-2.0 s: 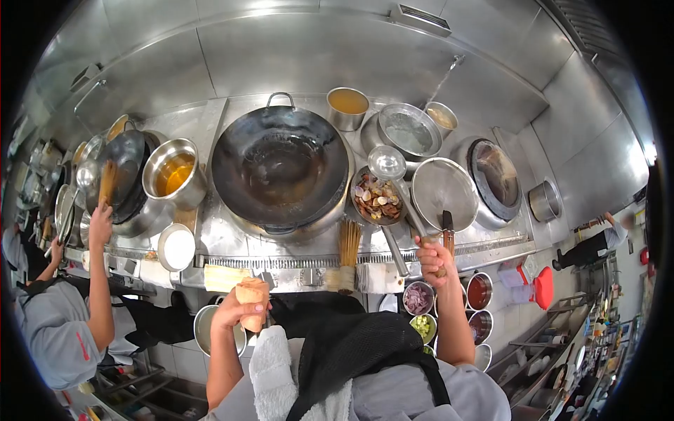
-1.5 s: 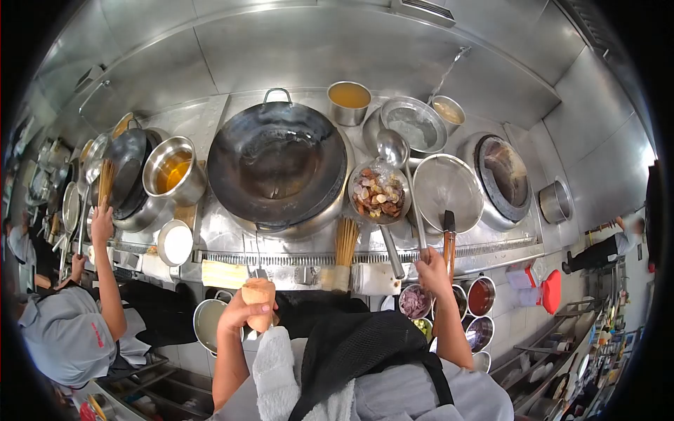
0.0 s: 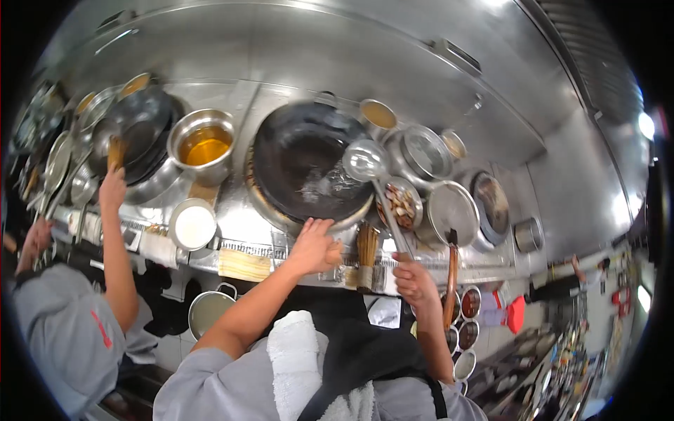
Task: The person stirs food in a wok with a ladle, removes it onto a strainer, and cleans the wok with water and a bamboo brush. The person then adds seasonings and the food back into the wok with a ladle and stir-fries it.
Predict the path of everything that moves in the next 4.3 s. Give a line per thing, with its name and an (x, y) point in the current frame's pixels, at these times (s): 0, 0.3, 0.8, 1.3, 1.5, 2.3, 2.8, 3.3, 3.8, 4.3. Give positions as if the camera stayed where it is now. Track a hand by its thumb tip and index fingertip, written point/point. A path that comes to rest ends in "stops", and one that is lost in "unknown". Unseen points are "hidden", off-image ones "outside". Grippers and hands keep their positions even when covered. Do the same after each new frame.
long steel ladle: (381, 198) (415, 205) (405, 235) stops
bamboo wok brush: (366, 253) (366, 253) (366, 253) (366, 254) (368, 263) (330, 198) (324, 185) (293, 167) (400, 127) (357, 282)
folded orange cloth: (333, 252) (327, 253) (323, 253) (318, 251) (312, 245) (321, 247) (322, 247) (322, 245) (264, 267) (299, 224)
left hand: (336, 260)/(329, 242) (331, 260)/(323, 244) (328, 261)/(319, 247) (324, 258)/(315, 245) (317, 253)/(308, 240) (328, 250)/(316, 237) (329, 252)/(317, 239) (331, 249)/(319, 236) (265, 259)/(270, 252) (303, 211)/(304, 211)
right hand: (402, 262)/(395, 256) (393, 283)/(401, 276) (397, 290)/(407, 280) (356, 274)/(371, 257) (373, 289)/(376, 273) (347, 197)/(341, 186) (337, 194)/(336, 180) (303, 176)/(306, 166) (405, 144)/(410, 139) (366, 297)/(365, 291)

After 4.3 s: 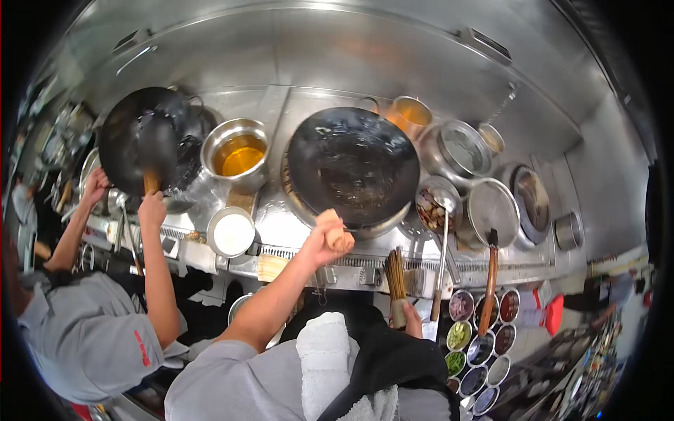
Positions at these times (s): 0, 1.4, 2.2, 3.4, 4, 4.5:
black wok: (352, 168) (353, 165) (369, 178) (352, 163) (345, 165) (345, 165)
long steel ladle: (444, 240) (444, 240) (444, 240) (444, 237) (406, 154) (253, 158)
bamboo wok brush: (396, 286) (378, 236) (366, 234) (401, 256) stops
folded orange cloth: (336, 232) (338, 257) (346, 278) (339, 227) (293, 307) (265, 309)
left hand: (340, 219)/(341, 218) (348, 249)/(344, 243) (357, 272)/(344, 255) (345, 214)/(345, 215) (296, 288)/(310, 301) (272, 309)/(281, 300)
right hand: (404, 303)/(404, 296) (407, 269)/(401, 245) (390, 265)/(388, 242) (424, 302)/(437, 297) (391, 263)/(393, 252) (285, 207)/(288, 205)

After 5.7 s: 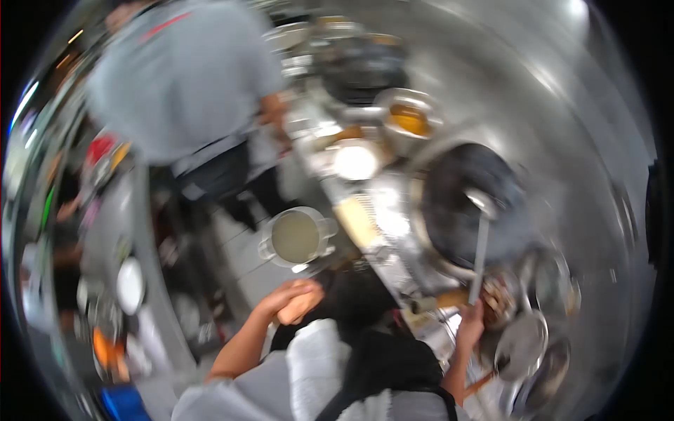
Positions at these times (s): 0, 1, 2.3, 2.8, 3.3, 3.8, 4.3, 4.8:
long steel ladle: (482, 240) hidden (458, 257) (475, 252) (415, 222) (300, 254) (295, 260) (366, 256)
folded orange cloth: (300, 305) (149, 322) hidden (207, 288) (238, 282) (218, 302) (215, 310) (269, 291)
small steel bowl: hidden (108, 255) hidden (196, 248) (234, 233) (212, 255) (204, 266) (271, 247)
white plate: (131, 285) (113, 298) hidden hidden (149, 326) stops
chopped green seasonings: hidden (109, 257) hidden (199, 247) (238, 229) (218, 254) (210, 265) (271, 245)
left hand: (312, 284)/(317, 283) (140, 309)/(140, 316) (139, 247)/(145, 251) (193, 270)/(198, 268) (227, 256)/(230, 258) (207, 277)/(207, 281) (202, 286)/(203, 290) (261, 265)/(261, 267)
right hand: (467, 310)/(477, 299) (267, 273)/(271, 265) (367, 339)/(375, 335) (463, 301)/(481, 294) (407, 304)/(413, 293) (319, 295)/(324, 292) (314, 287)/(313, 288) (410, 303)/(392, 301)

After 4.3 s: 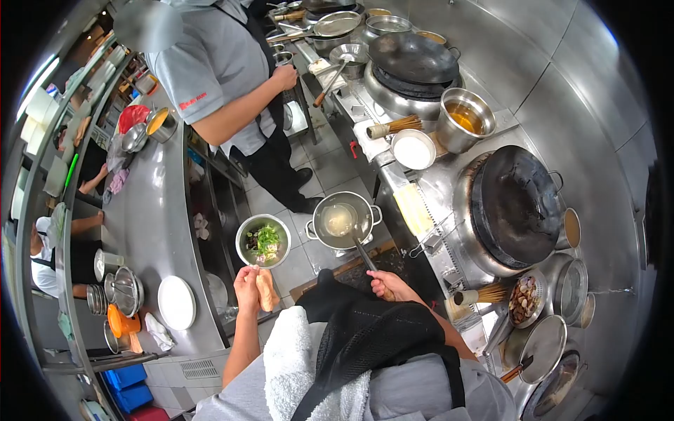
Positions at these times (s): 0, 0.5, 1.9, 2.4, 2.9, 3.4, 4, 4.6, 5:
long steel ladle: (356, 242) (445, 235) (566, 272) (556, 264) (556, 273) (532, 264) (530, 251) (504, 251) (504, 251)
folded orange cloth: (266, 289) (331, 272) hidden (504, 211) (428, 232) (328, 254) (343, 256) (361, 259) (475, 292)
small steel bowl: (262, 241) (343, 225) (568, 170) (539, 209) (564, 191) (355, 211) hidden hidden hidden
chopped green seasonings: (263, 241) (333, 224) (522, 213) (512, 217) stops
left hand: (255, 264)/(255, 268) (326, 244)/(325, 246) (544, 166)/(542, 163) (521, 198)/(519, 202) (543, 188)/(543, 186) (333, 227)/(338, 226) (221, 244)/(230, 247) (364, 239)/(384, 237) (484, 271)/(490, 284)
right hand: (372, 271)/(370, 272) (481, 285)/(466, 283) (545, 322)/(541, 309) (542, 317)/(538, 305) (538, 319)/(535, 308) (522, 307)/(517, 298) (499, 288)/(512, 285) (496, 337)/(509, 336) (515, 325)/(511, 326)

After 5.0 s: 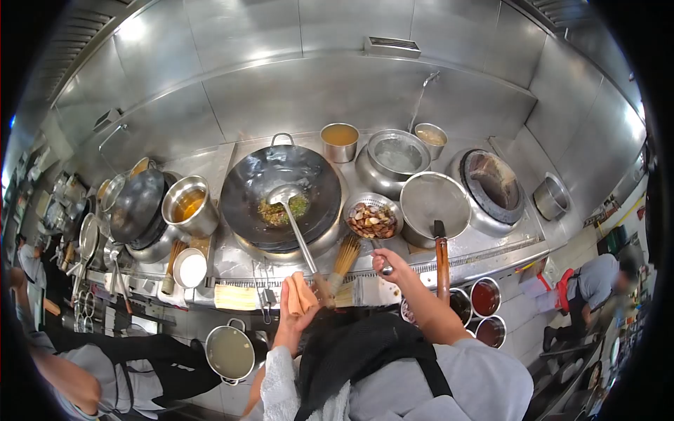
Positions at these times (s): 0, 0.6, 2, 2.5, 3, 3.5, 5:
long steel ladle: (298, 235) (274, 229) (233, 224) (238, 224) (281, 211) (314, 212) (328, 197)
folded orange cloth: (300, 295) (270, 286) (223, 298) (229, 290) (286, 256) (177, 305) (104, 314)
perforated steel strainer: (373, 217) (366, 203) (294, 165) (364, 202) (369, 209) stops
clams and meat pieces: (372, 220) (364, 205) (269, 205) (269, 205) (269, 205) (258, 209) (264, 203)
left hand: (281, 281)/(304, 274) (269, 276)/(278, 271) (229, 294)/(230, 280) (235, 286)/(236, 273) (281, 250)/(286, 241) (156, 310)/(178, 290) (101, 306)/(115, 315)
right hand: (375, 247)/(375, 252) (371, 245)/(369, 245) (318, 213)/(323, 201) (366, 249)/(357, 245) (316, 236)/(313, 243) (338, 259)/(341, 239) (332, 249)/(332, 240)

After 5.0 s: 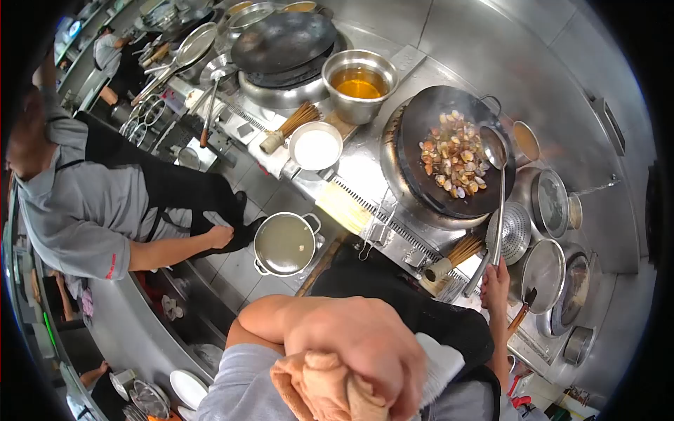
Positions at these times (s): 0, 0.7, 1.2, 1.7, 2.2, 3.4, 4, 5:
black wok: (457, 151) (457, 151) (457, 151) (460, 153) (461, 153) (457, 151) (470, 157) (512, 245)
long steel ladle: (501, 200) (503, 181) (466, 211) (475, 218) (500, 212) (470, 179) (474, 226) (471, 420)
folded orange cloth: (326, 387) (333, 245) (375, 235) (444, 217) (441, 217) (423, 228) (438, 229) (408, 355)
clams and meat pieces: (455, 155) (464, 156) (473, 166) (462, 164) (476, 162) (451, 158) (465, 167) (505, 252)
left hand: (347, 390)/(381, 402) (331, 228)/(348, 225) (392, 242)/(392, 218) (444, 222)/(445, 211) (445, 218)/(444, 206) (419, 226)/(428, 220) (430, 229)/(441, 219) (413, 361)/(426, 350)
right hand: (489, 264)/(492, 253) (491, 238)/(495, 230) (477, 276)/(488, 256) (427, 285)/(425, 291) (457, 286)/(459, 280) (460, 230)/(463, 227) (425, 289)/(424, 294) outside

